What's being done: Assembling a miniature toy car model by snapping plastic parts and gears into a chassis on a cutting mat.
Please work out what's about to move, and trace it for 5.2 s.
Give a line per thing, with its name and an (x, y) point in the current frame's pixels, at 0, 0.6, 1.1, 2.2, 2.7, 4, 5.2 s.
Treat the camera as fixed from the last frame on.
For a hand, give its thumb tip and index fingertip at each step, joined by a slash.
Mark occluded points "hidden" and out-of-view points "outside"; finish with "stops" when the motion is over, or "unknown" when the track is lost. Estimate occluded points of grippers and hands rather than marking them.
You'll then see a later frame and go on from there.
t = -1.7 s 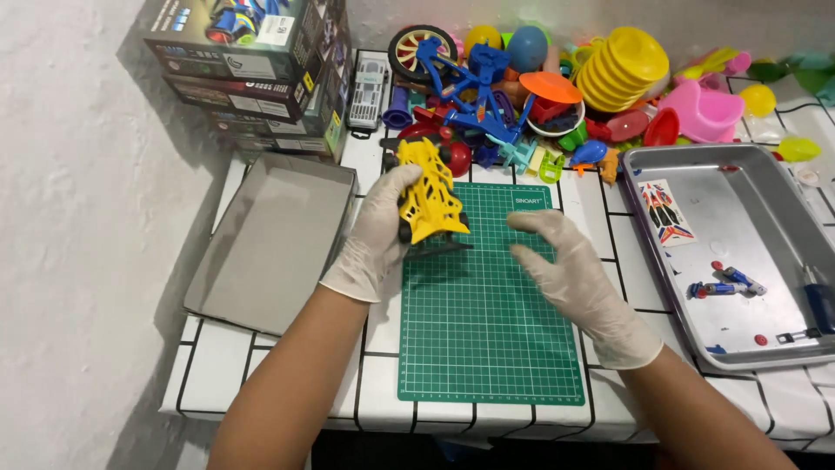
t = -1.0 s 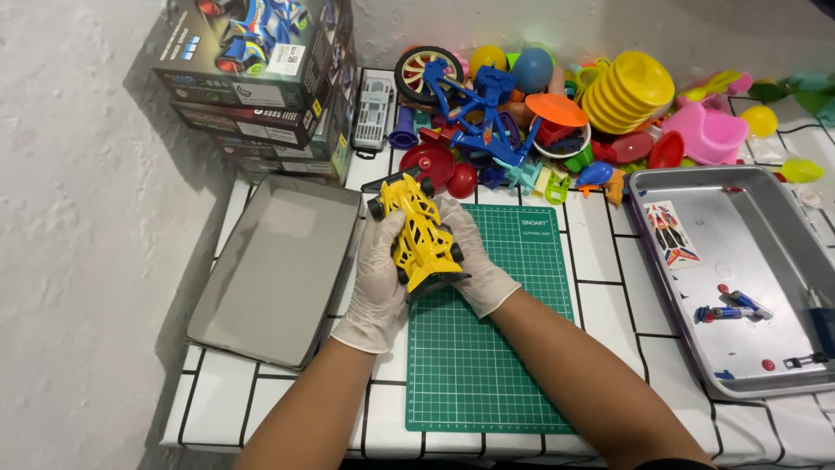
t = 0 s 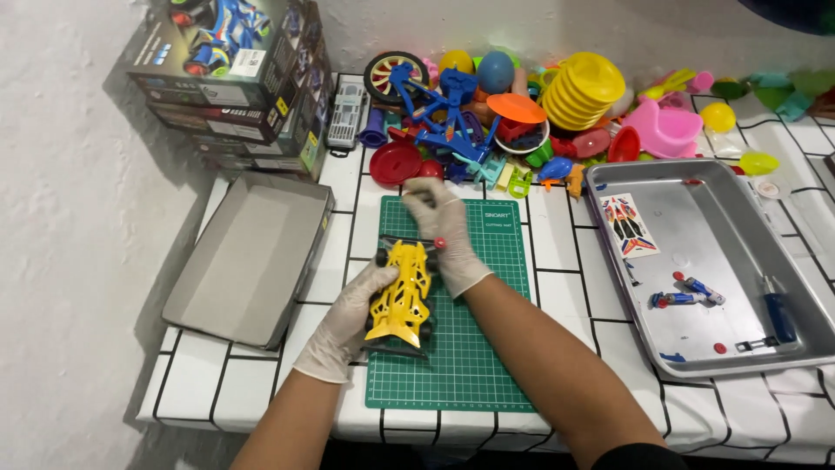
yellow toy car: (402, 298) (436, 336) (442, 337) (446, 337) (442, 335) (451, 329) (458, 346)
left hand: (396, 277)/(403, 250) (446, 314)/(458, 282) (454, 324)/(466, 283) (457, 324)/(467, 290) (458, 323)/(466, 289) (454, 304)/(461, 289) (468, 337)/(469, 300)
right hand: (398, 198)/(402, 183) (446, 274)/(438, 256) (450, 280)/(439, 263) (461, 287)/(453, 268) (453, 285)/(439, 255) (697, 339)/(698, 333) (471, 284)/(468, 276)

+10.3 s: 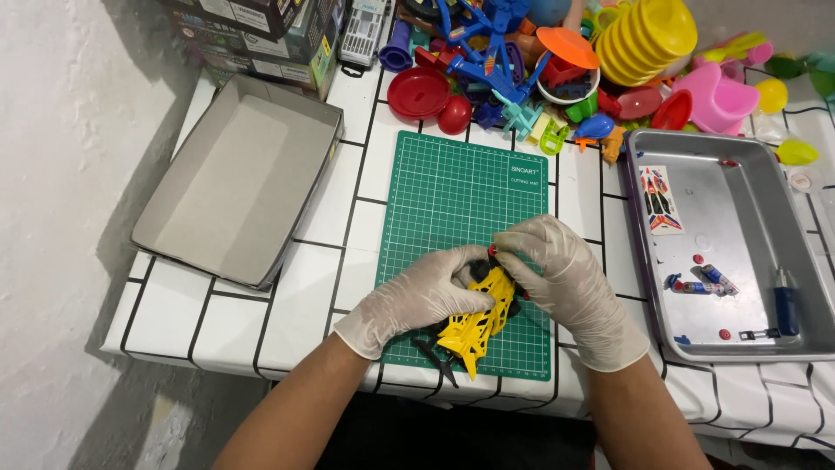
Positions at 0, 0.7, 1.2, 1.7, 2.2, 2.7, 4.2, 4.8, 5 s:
yellow toy car: (476, 315) (475, 317) (477, 315) (489, 272) (478, 271) (477, 274) (474, 294) stops
pair of model car kit boxes: (237, 23) (237, 23) (237, 23) (237, 23) (237, 23) (237, 23) (237, 23) outside outside
left hand: (492, 310)/(496, 261) (491, 314)/(502, 264) (498, 314)/(498, 266) (510, 259)/(484, 233) (483, 253)/(451, 220) (475, 249)/(447, 217) (247, 123)/(223, 64) outside outside
right hand: (501, 252)/(497, 245) (494, 251)/(497, 249) (509, 243)/(503, 232) (564, 207)/(563, 194) (556, 210)/(555, 196) (556, 210)/(554, 197) (556, 320)/(533, 286) outside outside

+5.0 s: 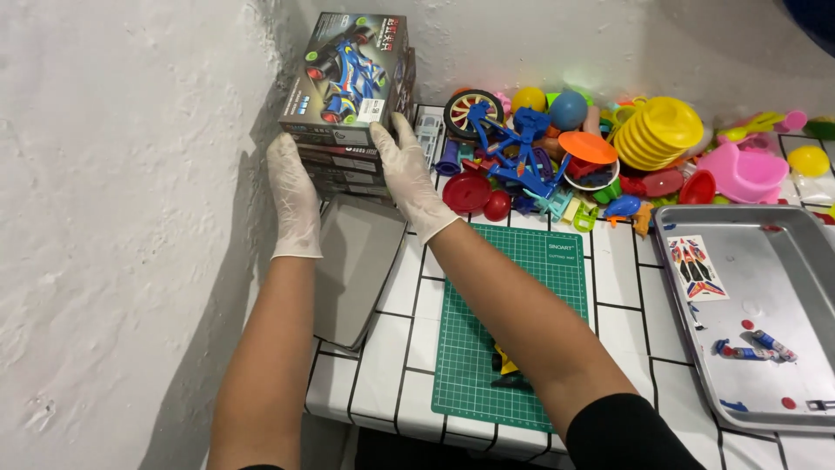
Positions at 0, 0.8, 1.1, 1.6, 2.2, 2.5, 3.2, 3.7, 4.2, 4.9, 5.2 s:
pair of model car kit boxes: (347, 81) (354, 89) (357, 88) (361, 70) (660, 148) (831, 206) outside outside outside outside outside
left hand: (294, 132)/(289, 127) (279, 107)/(279, 106) (308, 95)/(308, 104) (292, 94)/(277, 73) (605, 205)/(560, 148) (751, 265)/(710, 193) outside outside outside (533, 278)/(535, 246) (488, 343)/(489, 324)
right hand: (369, 122)/(393, 111) (382, 120)/(428, 108) (375, 118)/(409, 110) (397, 100)/(431, 83) (745, 215)/(717, 181) outside outside outside outside (641, 370)/(640, 331) (549, 347)/(555, 314)

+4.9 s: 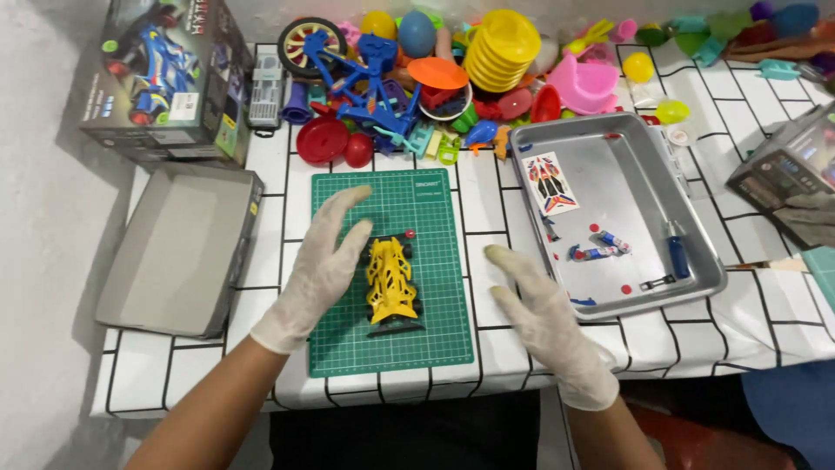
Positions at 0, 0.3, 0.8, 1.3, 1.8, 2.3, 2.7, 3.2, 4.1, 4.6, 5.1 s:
small red roller: (626, 289) (626, 289) (626, 289) (626, 289) (626, 289) (626, 289) (626, 289) (626, 289) (626, 289) (592, 281) (551, 273)
blue stickered plastic car part: (595, 253) (595, 253) (595, 253) (595, 253) (595, 253) (595, 253) (605, 278) (607, 287) stops
left hand: (368, 219)/(370, 186) (349, 298)/(347, 277) (366, 285)/(364, 268) (368, 286)/(365, 266) (367, 284)/(366, 263) (355, 272)/(358, 255) (355, 271)/(358, 259) (350, 270)/(355, 258) (353, 271)/(357, 260) (352, 273)/(356, 260) (341, 269)/(343, 256)
right hand: (490, 291)/(486, 253) (414, 287)/(416, 253) (410, 285)/(413, 273) (414, 281)/(414, 272) (435, 277)/(430, 262) (624, 266)/(603, 239) (604, 235)/(610, 226) (602, 231)/(600, 231) (643, 266)/(632, 271) (637, 299)/(637, 307) (550, 282)/(549, 266)

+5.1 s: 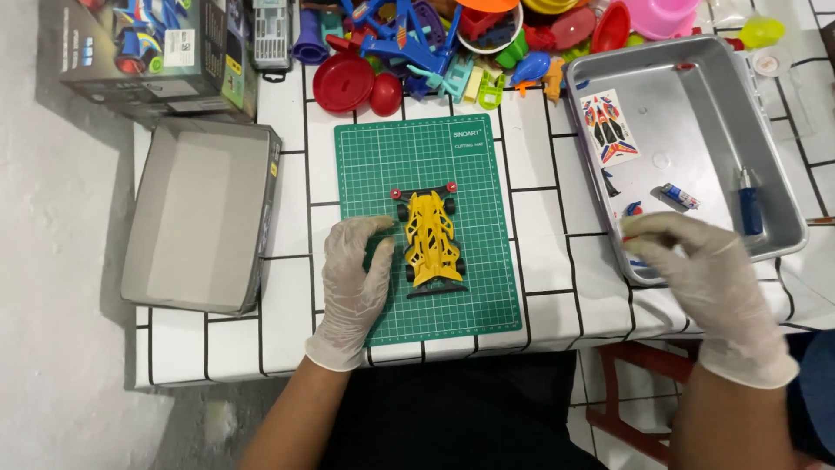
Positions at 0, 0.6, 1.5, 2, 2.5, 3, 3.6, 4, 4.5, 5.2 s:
small red roller: (626, 239) (473, 294) (464, 290) (450, 300) (460, 294) (469, 288) stops
left hand: (389, 241)/(387, 223) (451, 299)/(445, 253) (444, 291)/(444, 254) (446, 291)/(443, 255) (443, 288)/(442, 250) stops
right hand: (622, 249)/(621, 229) (473, 303)/(468, 286) (466, 298)/(459, 284) (486, 324)/(493, 300) (455, 310)/(452, 297) (469, 296)/(470, 289) (464, 293)/(460, 278) (473, 308)/(480, 287) (474, 309)/(482, 287) (687, 213)/(676, 195)

